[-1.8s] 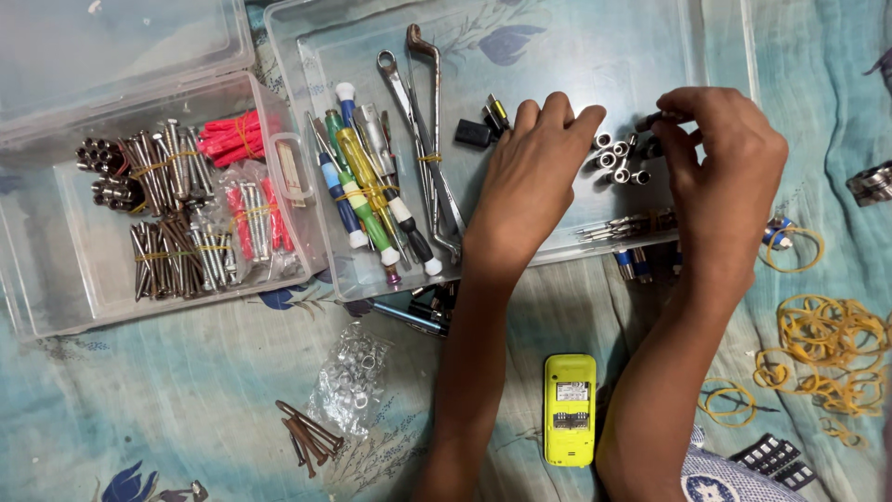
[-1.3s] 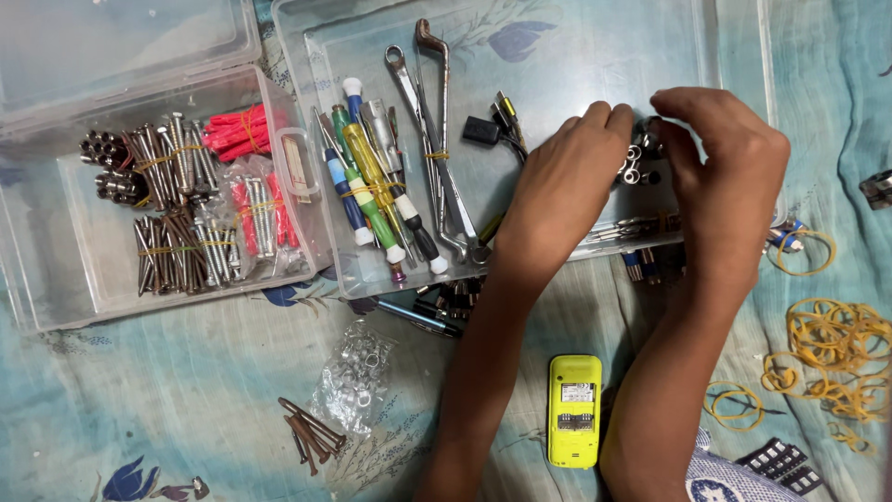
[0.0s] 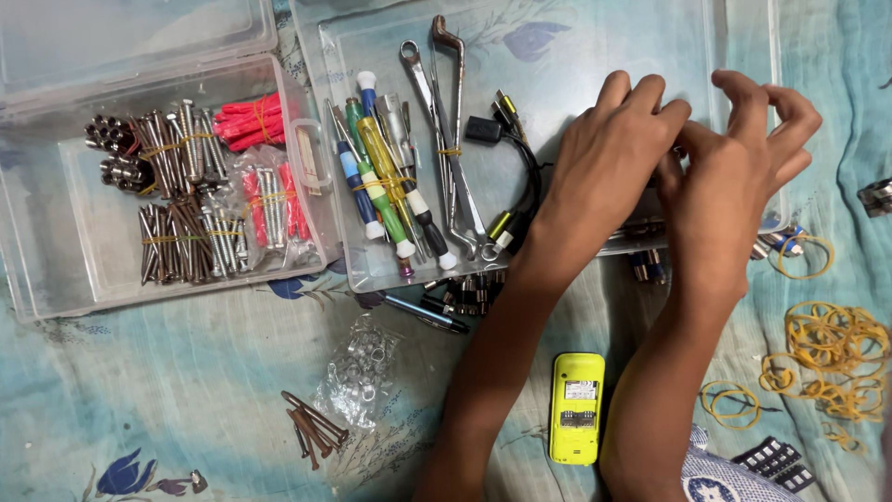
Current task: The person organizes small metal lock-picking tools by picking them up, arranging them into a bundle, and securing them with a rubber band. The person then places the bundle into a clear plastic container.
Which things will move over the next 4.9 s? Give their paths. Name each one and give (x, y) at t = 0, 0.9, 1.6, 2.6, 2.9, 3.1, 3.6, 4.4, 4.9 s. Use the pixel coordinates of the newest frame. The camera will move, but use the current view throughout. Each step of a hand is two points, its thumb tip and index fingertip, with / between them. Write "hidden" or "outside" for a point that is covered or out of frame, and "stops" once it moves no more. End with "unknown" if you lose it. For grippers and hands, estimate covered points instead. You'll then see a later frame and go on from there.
bunch of small metal sockets: (675, 153) (664, 167) (656, 169) (661, 163) (646, 166) (644, 167) (651, 168) stops
left hand: (657, 146)/(669, 118) (665, 133)/(664, 115) (637, 136)/(650, 121) (627, 147)/(652, 119) (599, 168)/(619, 124) (606, 188)/(619, 127) (620, 162)/(635, 143) (616, 163)/(632, 135) (611, 171)/(636, 141)
right hand: (675, 166)/(672, 156) (685, 156)/(691, 136) (674, 169)/(682, 153) (668, 209)/(705, 119) (654, 213)/(679, 125) (647, 210)/(674, 127) (639, 204)/(656, 131) (638, 208)/(657, 131) (647, 202)/(660, 145)

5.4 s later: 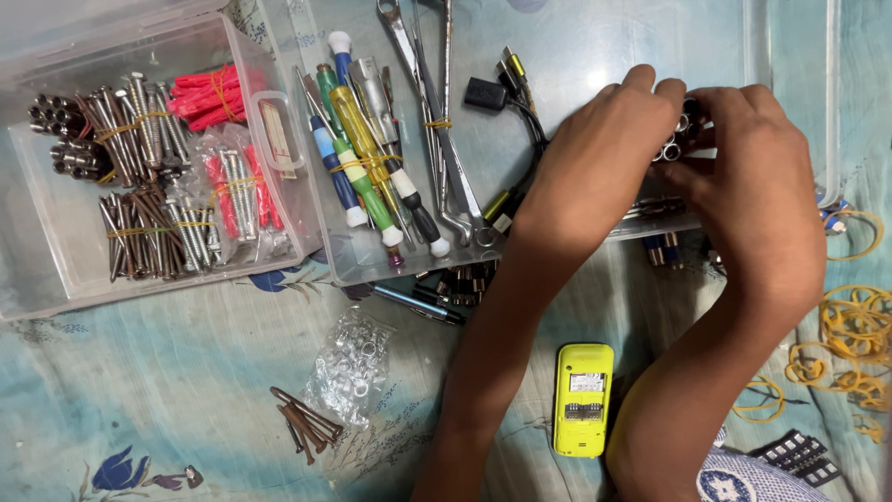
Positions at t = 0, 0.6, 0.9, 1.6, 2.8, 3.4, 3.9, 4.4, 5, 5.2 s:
bunch of small metal sockets: (679, 132) (678, 132) (655, 134) (655, 134) (720, 108) (709, 124) (669, 120) (662, 124) stops
left hand: (642, 132)/(659, 103) (646, 134)/(661, 93) (589, 134)/(633, 78) (472, 305)/(466, 267) (689, 112)/(712, 81) (672, 124)/(694, 100) (627, 121)/(681, 59) (614, 131)/(643, 101) (620, 119)/(631, 113) (621, 122)/(632, 117)
right hand: (666, 168)/(687, 107) (661, 174)/(687, 88) (685, 177)/(742, 61) (577, 285)/(583, 267) (699, 140)/(724, 52) (678, 154)/(716, 54) (648, 174)/(702, 67) (646, 163)/(678, 91) (655, 168)/(687, 86) (654, 168)/(684, 92)

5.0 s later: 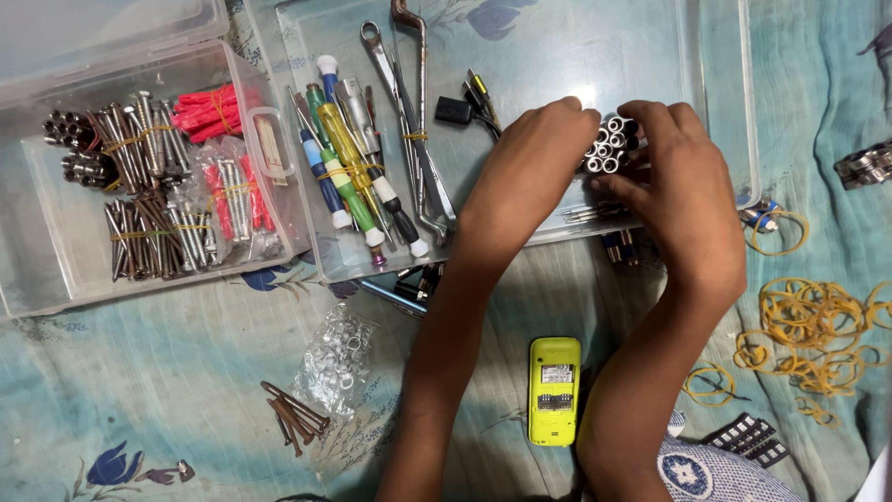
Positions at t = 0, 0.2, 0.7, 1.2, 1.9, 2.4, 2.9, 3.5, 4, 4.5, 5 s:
yellow rubber band: hidden hidden hidden hidden (836, 291) (831, 266) (831, 277) (679, 105) (636, 111) (638, 99) (629, 103)
left hand: (570, 141)/(579, 135) (571, 143)/(581, 139) (742, 249)/(770, 233) (766, 308)/(775, 297) (814, 295)/(828, 270) (796, 274)/(801, 259) (802, 307)/(840, 271) (646, 79)/(657, 79) (583, 115)/(588, 121) (589, 103)/(592, 110) (585, 112)/(593, 116)
right hand: (602, 182)/(623, 113) (601, 183)/(621, 117) (760, 301)/(811, 245) (842, 323)/(859, 312) (865, 308)/(872, 299) (886, 269)/(879, 267) (870, 289)/(854, 297) (711, 108)/(706, 116) (673, 106)/(681, 115) (684, 99)/(699, 107) (664, 107)/(682, 115)

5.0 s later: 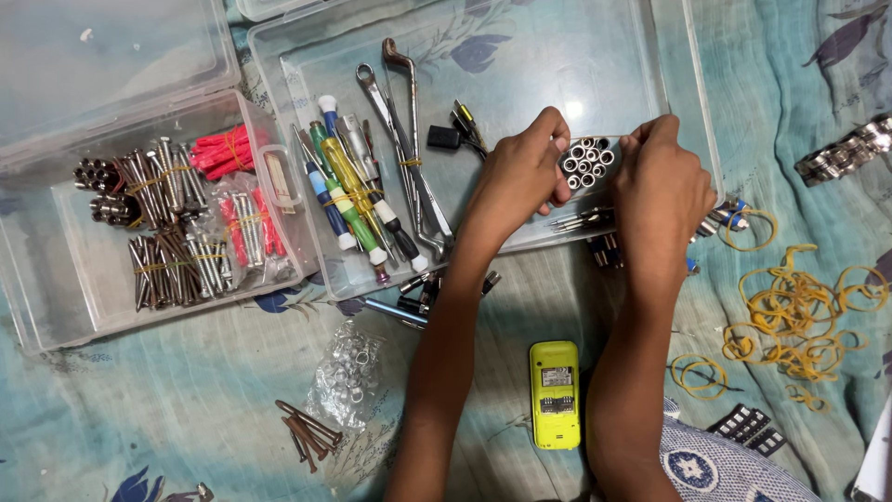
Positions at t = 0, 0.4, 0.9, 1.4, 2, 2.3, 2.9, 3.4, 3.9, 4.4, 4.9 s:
bunch of small metal sockets: (587, 162) (587, 162) (587, 162) (587, 162) (587, 162) (587, 162) (587, 162) (595, 184) (592, 181) stops
yellow rubber band: (596, 137) (594, 137) (595, 139) (591, 158) (588, 162) (589, 163) (607, 166) hidden hidden hidden hidden
left hand: (556, 147)/(564, 150) (558, 142)/(564, 146) (555, 146)/(562, 144) (565, 142)/(566, 144) (558, 144)/(561, 163) (557, 153)/(554, 167) (563, 143)/(548, 152) (579, 224)/(609, 149) (589, 216)/(602, 150) (566, 219)/(584, 142) (506, 136)/(508, 95)
right hand: (628, 138)/(646, 144) (630, 137)/(648, 143) (630, 136)/(644, 144) (620, 146)/(635, 151) (615, 148)/(627, 154) (614, 152)/(625, 159) (615, 152)/(624, 160) (614, 157)/(622, 161) (615, 155)/(621, 163) (625, 171)/(621, 155) (582, 215)/(569, 164)

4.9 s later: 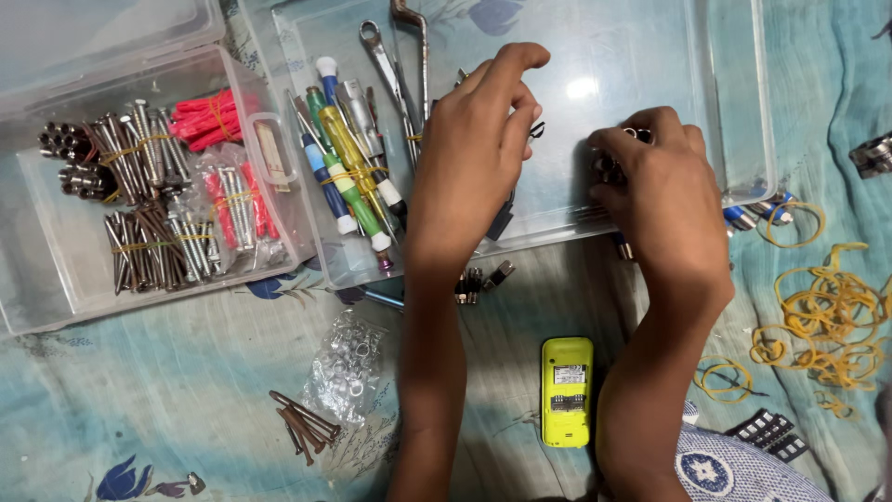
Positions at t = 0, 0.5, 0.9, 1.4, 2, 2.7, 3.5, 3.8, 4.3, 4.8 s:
bunch of small metal sockets: (620, 156) (617, 163) (698, 204) (512, 350) (449, 448) (477, 479) (407, 388) (387, 357) (294, 409) outside
left hand: (533, 105)/(538, 58) (560, 85)/(532, 18) (565, 74)/(674, 88) (499, 256)/(561, 258) (427, 287)/(460, 285) (451, 388)/(489, 407) (392, 322)/(412, 340) (375, 299)/(387, 312) (274, 360)/(275, 362) (290, 446)/(318, 463)
right hand: (606, 196)/(596, 140) (605, 180)/(608, 135) (662, 214)/(688, 136) (513, 382)/(495, 330) (436, 498)/(402, 483) outside outside outside outside outside/(454, 445)

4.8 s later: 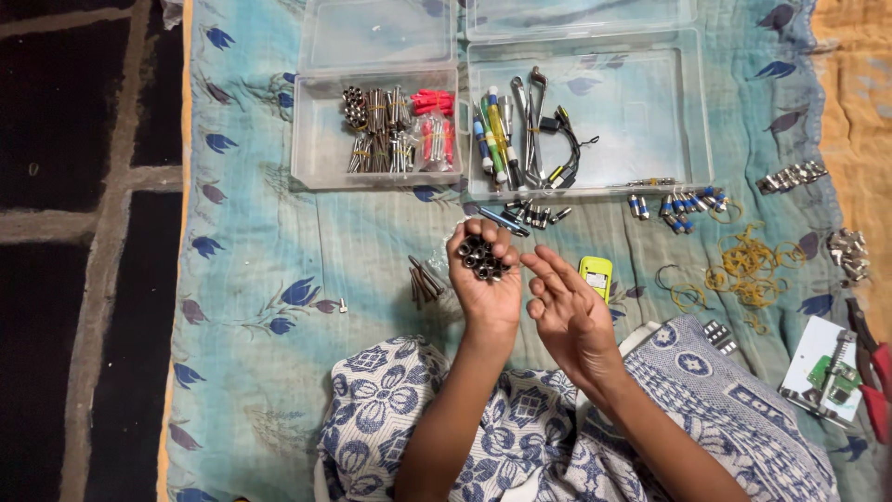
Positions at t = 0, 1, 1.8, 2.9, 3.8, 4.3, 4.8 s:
bunch of small metal sockets: (481, 258) (528, 273) (562, 275) (559, 284) (531, 279) (512, 275) (566, 286)
yellow rubber band: (564, 300) (596, 298) (572, 282) (557, 281) (545, 278) (512, 286) (524, 282)
left hand: (459, 229)/(474, 235) (500, 242)/(522, 249) (533, 250)/(559, 260) (532, 258)/(558, 270) (508, 251)/(527, 260) (489, 247)/(508, 252) (559, 270)/(579, 274)
right hand: (591, 309)/(539, 247) (562, 326)/(606, 240) (551, 288)/(572, 235) (567, 298)/(564, 254) (554, 282)/(553, 266) (552, 278)/(559, 274) (566, 296)/(557, 228)

